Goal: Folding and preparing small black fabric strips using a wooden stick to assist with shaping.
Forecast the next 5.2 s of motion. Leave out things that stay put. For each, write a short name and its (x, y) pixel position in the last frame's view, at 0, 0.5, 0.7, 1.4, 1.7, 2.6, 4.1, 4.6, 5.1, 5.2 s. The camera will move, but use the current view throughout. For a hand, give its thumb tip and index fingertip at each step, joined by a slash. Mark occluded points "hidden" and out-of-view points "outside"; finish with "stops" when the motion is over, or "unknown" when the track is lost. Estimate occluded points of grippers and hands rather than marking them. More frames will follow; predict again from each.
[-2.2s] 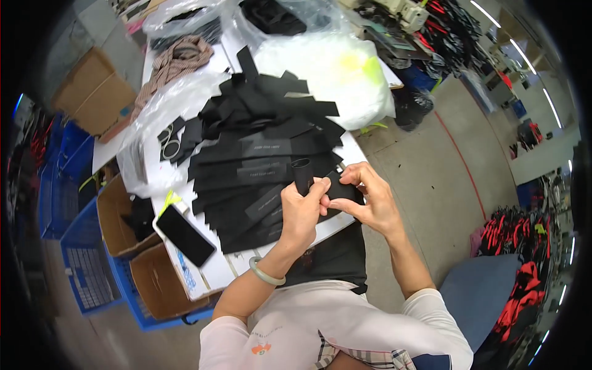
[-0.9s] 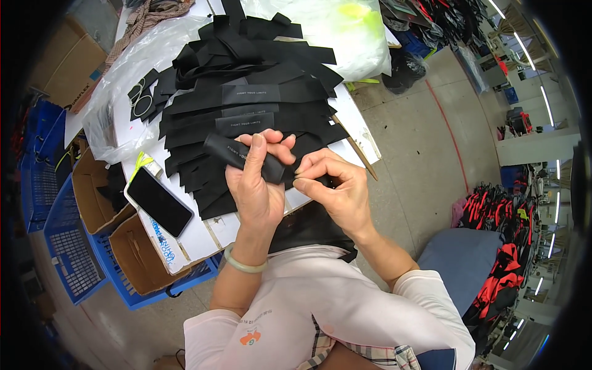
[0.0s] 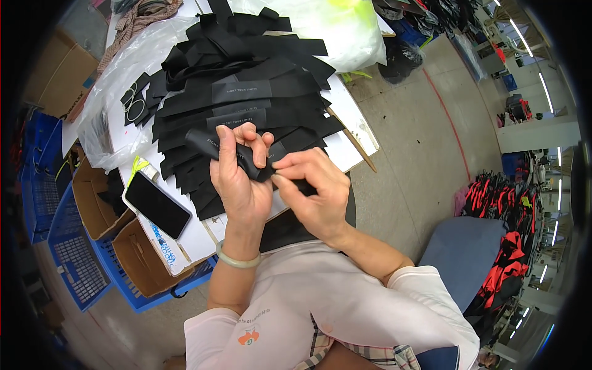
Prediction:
black printed fabric sleeve: (228, 154) (227, 144) (233, 142) (218, 131) (279, 151) (295, 181) (261, 105) (240, 90) stops
long black webbing strap: (301, 183) (279, 183) (269, 175) (266, 172) (287, 150) (286, 158) (253, 104) (234, 91) (237, 94) (237, 95)
black printed fabric sleeve: hidden hidden hidden hidden hidden hidden hidden hidden (175, 101) (194, 110)
left hand: (216, 130)/(248, 137) (214, 116)/(231, 130) (240, 114)/(253, 140) (245, 113)/(254, 132) (314, 154)/(297, 148) (311, 157)/(325, 171) (288, 114)/(297, 116) (172, 88)/(160, 88) (171, 112)/(161, 124) (193, 120)/(183, 129)
right hand: (282, 173)/(288, 171) (266, 198)/(266, 169) (281, 181)/(269, 166) (288, 185)/(282, 153) (273, 165)/(277, 147) (278, 115)/(299, 119) (222, 97)/(212, 85) (224, 104)/(216, 89) (210, 135)/(201, 108) (224, 149)/(215, 127)

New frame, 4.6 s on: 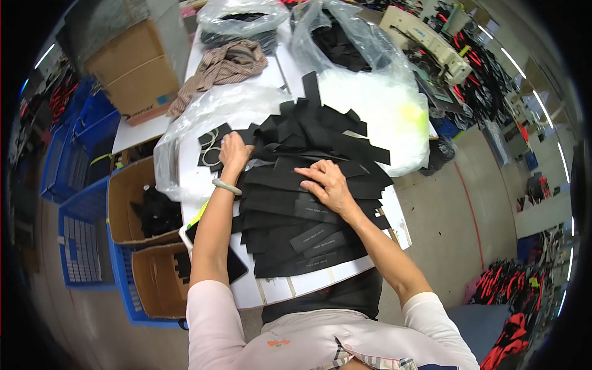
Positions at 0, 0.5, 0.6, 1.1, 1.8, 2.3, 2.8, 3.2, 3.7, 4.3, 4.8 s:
black printed fabric sleeve: hidden (285, 182) (301, 196) (344, 232) (364, 238) (378, 221) (384, 228) (372, 236) (368, 199) (364, 231) (364, 238)
left hand: (249, 146)/(237, 142) (278, 188)/(266, 195) (296, 203)/(286, 207) (337, 237)/(336, 234) (369, 255)/(363, 229) (372, 241)/(372, 232) (379, 236)/(374, 239) (367, 230)/(366, 229) (356, 223)/(356, 221) (354, 232)/(360, 240) (358, 230)/(357, 241)
right hand: (304, 185)/(300, 171) (307, 219)/(310, 198) (317, 234)/(318, 217) (368, 251)/(361, 237) (382, 240)/(383, 235) (383, 232)/(385, 227) (390, 231)/(390, 224) (373, 233)/(377, 234) (370, 223)/(375, 214) (378, 237)/(384, 228) (368, 241)/(373, 222)

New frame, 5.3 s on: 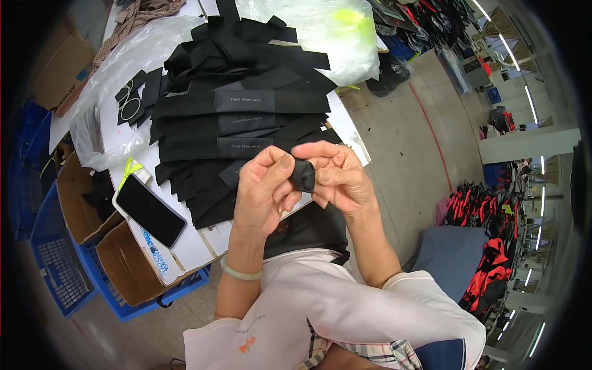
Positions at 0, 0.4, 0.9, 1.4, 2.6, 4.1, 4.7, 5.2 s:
black printed fabric sleeve: (302, 175) (294, 169) (299, 158) (262, 152) (288, 162) (290, 164) (283, 175) (276, 183)
left hand: (287, 156)/(288, 170) (289, 165)/(289, 163) (283, 165)/(286, 159) (242, 163)/(245, 155) (273, 168)/(275, 157) (278, 169)/(286, 149) (257, 165)/(269, 145) (270, 155)/(283, 179)
right hand: (322, 171)/(300, 150) (312, 168)/(301, 155) (312, 156)/(308, 145) (343, 139)/(343, 128) (293, 171)/(303, 176) (314, 159)/(318, 158) (311, 173)/(306, 198) (284, 191)/(270, 209)

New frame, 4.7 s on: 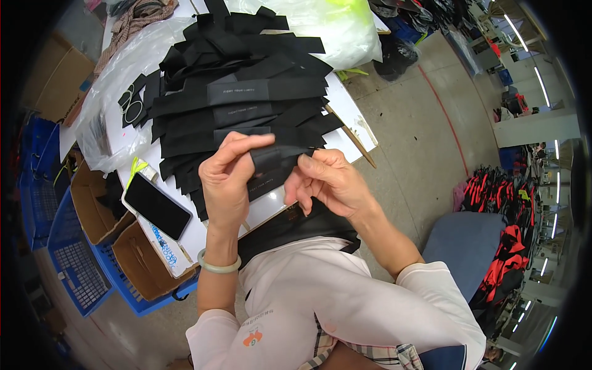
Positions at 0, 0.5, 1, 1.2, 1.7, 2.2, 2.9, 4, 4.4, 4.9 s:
black printed fabric sleeve: (276, 163) (267, 171) (256, 140) (257, 139) (251, 143) (233, 148) (231, 126) (266, 110) (246, 118) (232, 118)
wooden stick: (351, 135) (351, 135) (351, 135) (351, 135) (351, 135) (351, 135) (351, 135) (345, 136) (353, 132) (311, 164)
left hand: (248, 154)/(259, 133) (257, 142)/(272, 166) (257, 116)/(278, 126) (249, 111)/(274, 122) (243, 111)/(268, 129) (233, 113)/(244, 131) (217, 95)/(231, 104) (254, 79)/(269, 104) (230, 85)/(243, 108) (213, 84)/(229, 108)
right hand: (304, 158)/(301, 185) (277, 179)/(265, 197) (260, 153)/(265, 158) (273, 141)/(274, 158) (261, 151)/(261, 141) (261, 182)/(239, 158) (257, 161)/(243, 133) (363, 155)/(367, 150) (371, 177)/(371, 167) (380, 205)/(377, 192)

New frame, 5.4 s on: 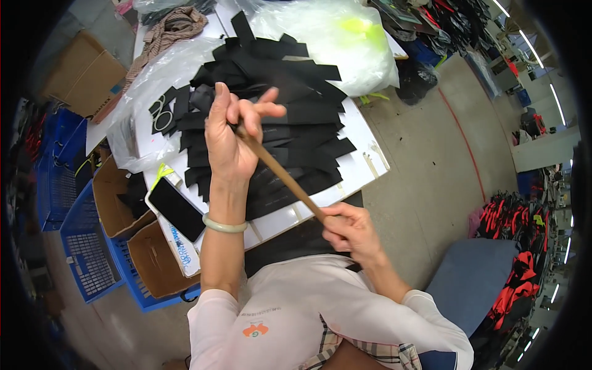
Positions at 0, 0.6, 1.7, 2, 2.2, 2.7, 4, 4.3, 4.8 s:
black printed fabric sleeve: (222, 113) (212, 116) (238, 121) (240, 129) (237, 134) (257, 140) (320, 177) (309, 173) (294, 169)
wooden stick: (280, 173) (265, 149) (263, 143) (269, 146) (265, 152) (272, 147) (354, 161) stops
left hand: (207, 88)/(227, 122) (235, 97)/(241, 137) (221, 116)/(247, 105) (225, 117)/(248, 102) (242, 115)/(260, 110) (240, 125)/(276, 114) (295, 192)/(309, 168) (278, 172)/(289, 139) (284, 161)/(299, 158)
right hand: (335, 222)/(326, 212) (331, 202)/(325, 199) (313, 208)/(302, 205) (318, 198)/(317, 185) (317, 205)/(315, 192) (327, 202)/(323, 194) (341, 167)/(339, 157) (334, 173)/(331, 163) (316, 179)/(324, 175)

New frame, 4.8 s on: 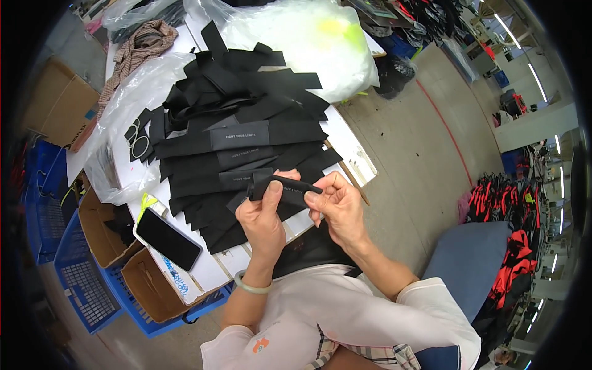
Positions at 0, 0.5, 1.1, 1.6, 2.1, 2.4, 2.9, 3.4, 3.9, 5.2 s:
black printed fabric sleeve: (285, 190) (234, 174) (268, 149) (286, 200) (272, 193) (263, 197) (261, 199) (244, 193) (248, 198) (249, 195)
long black webbing strap: (268, 99) (268, 99) (464, 174) (358, 228) (330, 204) (316, 196) (310, 213) (299, 206) (302, 213) (292, 207)
left hand: (274, 183)/(289, 178) (220, 165)/(239, 147) (276, 128)/(288, 122) (321, 204)/(316, 202) (296, 193)/(295, 193) (291, 191)/(292, 185) (295, 191)/(293, 189) (276, 190)/(276, 189) (242, 171)/(252, 173) (258, 175)/(256, 174)
right hand: (308, 197)/(316, 191) (334, 115)/(337, 116) (480, 116)/(479, 129) (343, 199)/(336, 207) (311, 214)/(316, 189) (309, 205)/(310, 191) (310, 197)/(306, 196) (293, 208)/(295, 203) (303, 216)/(305, 213) (297, 219)/(296, 215)

